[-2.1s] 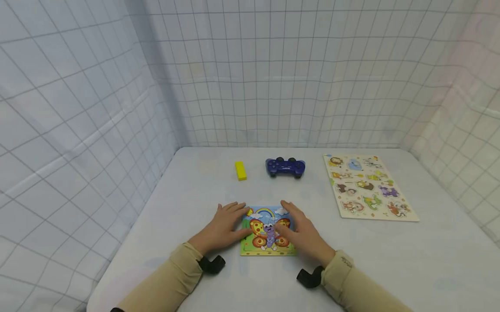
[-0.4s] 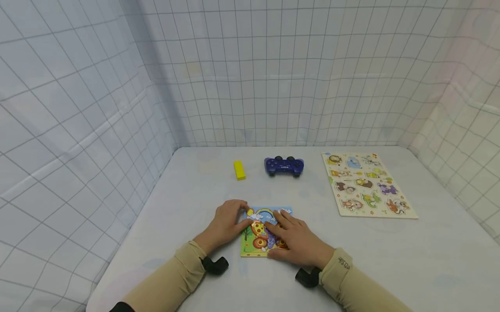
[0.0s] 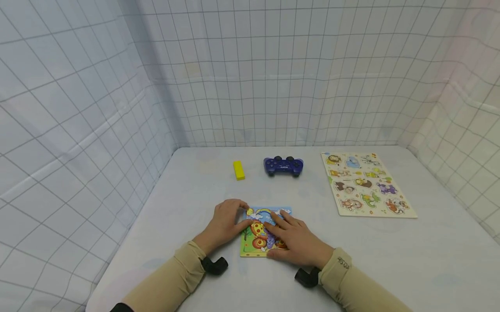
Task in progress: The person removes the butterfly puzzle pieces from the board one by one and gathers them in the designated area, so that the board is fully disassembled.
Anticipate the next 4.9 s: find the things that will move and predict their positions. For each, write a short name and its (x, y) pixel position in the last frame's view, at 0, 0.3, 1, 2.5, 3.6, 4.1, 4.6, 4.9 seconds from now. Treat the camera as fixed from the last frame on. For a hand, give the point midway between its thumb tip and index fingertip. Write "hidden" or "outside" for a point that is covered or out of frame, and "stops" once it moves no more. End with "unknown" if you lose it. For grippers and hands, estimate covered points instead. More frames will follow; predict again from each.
sun corner puzzle piece: (252, 214) (251, 212) (209, 208) (195, 215) stops
rainbow puzzle piece: (265, 213) (265, 213) (265, 213) (265, 213) (266, 212) (261, 209) (228, 201) (215, 207)
left hand: (242, 214) (243, 213) (199, 202) (248, 215) (252, 213) (246, 207) (212, 200) (200, 204)

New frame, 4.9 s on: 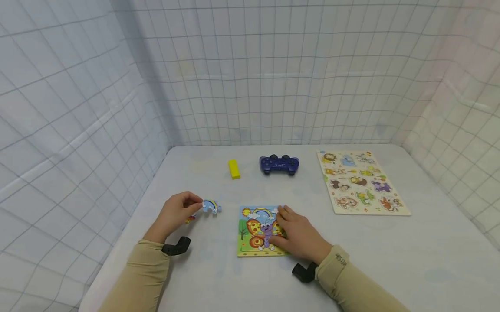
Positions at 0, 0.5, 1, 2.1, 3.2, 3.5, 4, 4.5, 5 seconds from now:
left hand: (195, 204) (193, 210) (192, 209) (193, 212) (227, 204) (258, 214) (262, 217) (263, 215) (266, 220)

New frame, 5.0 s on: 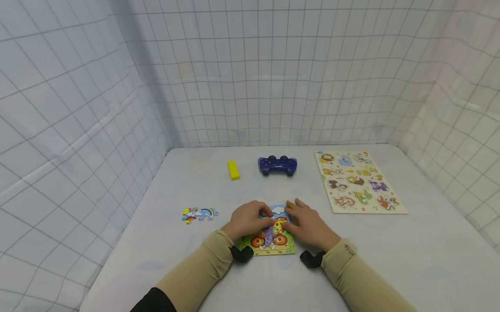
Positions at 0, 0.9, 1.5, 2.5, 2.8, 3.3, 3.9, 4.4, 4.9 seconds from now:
cloud corner puzzle piece: (278, 211) (278, 212) (270, 206) (225, 213) (227, 213) (227, 213) (226, 209) stops
left hand: (265, 220) (265, 216) (255, 207) (212, 214) (213, 214) (213, 214) (237, 229) stops

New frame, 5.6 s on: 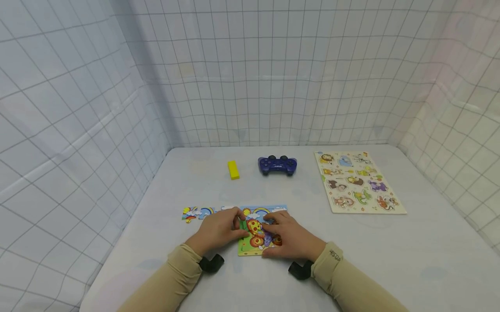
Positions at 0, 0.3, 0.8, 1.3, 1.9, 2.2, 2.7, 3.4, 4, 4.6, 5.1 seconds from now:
green and yellow wing puzzle piece: (250, 226) (251, 225) (251, 225) (250, 225) (243, 214) (229, 216) (185, 232) (188, 231) (187, 231) (187, 226) (188, 223)
left hand: (238, 228) (239, 226) (239, 220) (242, 228) (235, 213) (219, 212) (174, 228) (175, 227) (173, 229) (176, 232) (177, 229)

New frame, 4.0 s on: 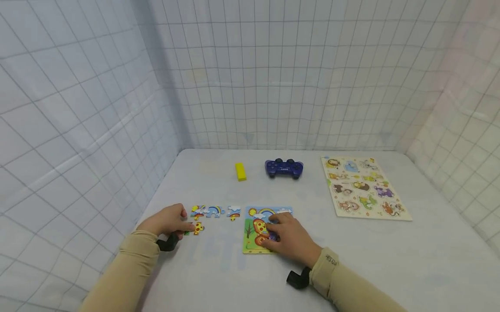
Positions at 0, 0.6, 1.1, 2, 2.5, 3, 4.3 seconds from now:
left hand: (182, 225) (185, 228) (186, 225) (191, 225) (252, 223) (254, 224) (256, 218)
right hand: (254, 235) (255, 234) (255, 235) (255, 234) (259, 232) (273, 234) (272, 231)

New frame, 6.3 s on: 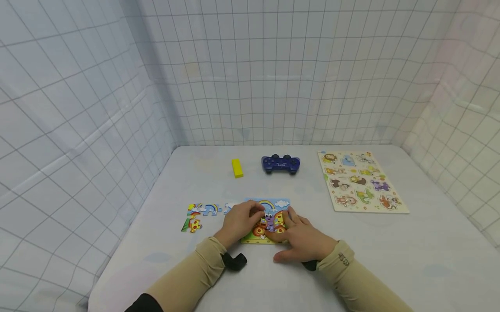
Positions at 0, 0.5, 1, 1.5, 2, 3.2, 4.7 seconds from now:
purple butterfly face puzzle piece: (268, 218) (266, 215) (253, 215) (210, 219) (212, 228) stops
left hand: (256, 211) (257, 207) (239, 204) (199, 210) (200, 221) (250, 224) (266, 220)
right hand: (261, 245) (261, 245) (260, 244) (260, 245) (260, 245) (260, 245) (276, 216)

